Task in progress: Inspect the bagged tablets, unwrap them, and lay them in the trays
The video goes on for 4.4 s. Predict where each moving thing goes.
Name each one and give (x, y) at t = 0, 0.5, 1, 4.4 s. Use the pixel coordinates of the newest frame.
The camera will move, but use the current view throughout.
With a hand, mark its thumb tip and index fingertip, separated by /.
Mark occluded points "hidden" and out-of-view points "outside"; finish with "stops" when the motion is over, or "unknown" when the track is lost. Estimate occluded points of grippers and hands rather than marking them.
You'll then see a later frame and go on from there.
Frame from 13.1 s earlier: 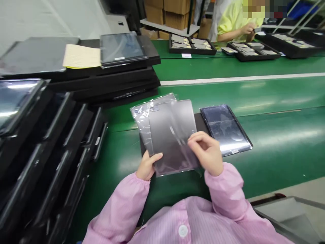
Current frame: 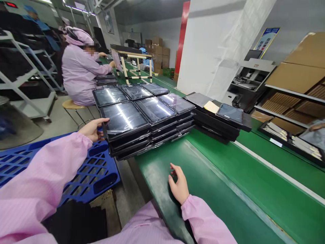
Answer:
tablet with clear film and white label: (177, 102) (177, 104) (176, 106) (196, 173)
tablet with clear film and white label: (155, 108) (159, 114) (165, 120) (236, 213)
tablet with clear film and white label: (123, 118) (131, 130) (141, 145) (279, 224)
black foam tray: (154, 125) (151, 140) (147, 161) (209, 198)
right hand: (169, 177)/(166, 164) (171, 176)/(169, 164) (149, 212)/(147, 186) unknown

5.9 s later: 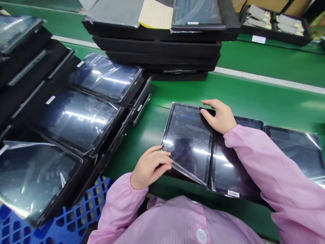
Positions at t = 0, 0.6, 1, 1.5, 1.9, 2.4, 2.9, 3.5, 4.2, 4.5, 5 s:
left hand: (170, 162)/(169, 166) (150, 158)/(151, 162) (149, 163)/(150, 166) (146, 164)/(150, 165) (159, 163)/(158, 161) (173, 165)/(163, 146) (174, 166)/(165, 146) (169, 163)/(146, 142) (204, 126)/(205, 114) (200, 122)/(197, 108) (202, 170)/(205, 150)
right hand: (203, 110)/(199, 104) (217, 159)/(210, 140) (239, 161)/(227, 145) (229, 168)/(212, 165) (218, 161)/(206, 148) (193, 165)/(182, 162) (178, 239)/(174, 234) (208, 165)/(208, 155) (209, 191)/(199, 188) (233, 195)/(220, 190) (251, 122)/(246, 118)

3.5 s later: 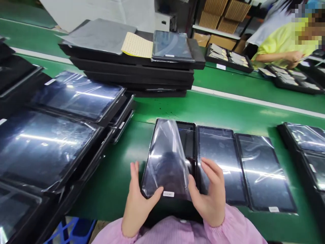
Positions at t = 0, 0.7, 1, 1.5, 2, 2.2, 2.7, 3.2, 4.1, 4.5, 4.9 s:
tablet with clear film and white label: (221, 164) (221, 164) (221, 164) (221, 164) (222, 166) (223, 165) (222, 163) (217, 167) (214, 164) (219, 163) (219, 163)
left hand: (157, 182)/(129, 162) (187, 138)/(187, 127) (183, 135)/(180, 122) (190, 184)/(191, 162) (195, 186)/(199, 156) (195, 186)/(199, 155) (194, 176)/(196, 154) (189, 172)/(196, 161) (196, 163)/(197, 160) (222, 184)/(213, 163) (251, 193)/(245, 170)
right hand: (194, 177)/(192, 167) (198, 204)/(189, 204) (220, 203)/(208, 201) (225, 131)/(221, 128) (253, 143)/(254, 148) (264, 141)/(266, 148) (243, 134)/(247, 135) (214, 118)/(214, 116) (223, 121)/(220, 119) (263, 164)/(251, 147) (268, 193)/(259, 177)

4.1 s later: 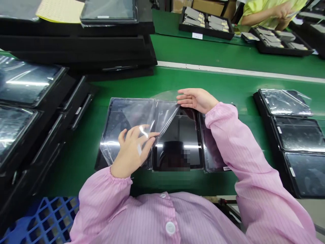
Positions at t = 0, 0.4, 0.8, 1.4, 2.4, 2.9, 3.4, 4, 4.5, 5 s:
tablet with clear film and white label: (216, 142) (216, 142) (216, 142) (216, 142) (233, 127) (215, 138) (219, 134) (223, 137) (225, 141) (243, 144)
left hand: (151, 137)/(158, 135) (179, 153)/(172, 135) (206, 157)/(205, 139) (212, 170)/(212, 155) (213, 164)/(211, 145) (199, 151)/(216, 134) (209, 160)/(209, 143) (212, 166)/(209, 138) (216, 167)/(210, 137) (130, 143)/(119, 129)
right hand: (182, 92)/(178, 91) (214, 129)/(208, 114) (225, 156)/(220, 143) (224, 108)/(222, 108) (236, 105)/(221, 86) (224, 101)/(215, 93) (251, 140)/(244, 135) (238, 150)/(234, 148) (249, 152)/(246, 149) (270, 158)/(264, 143)

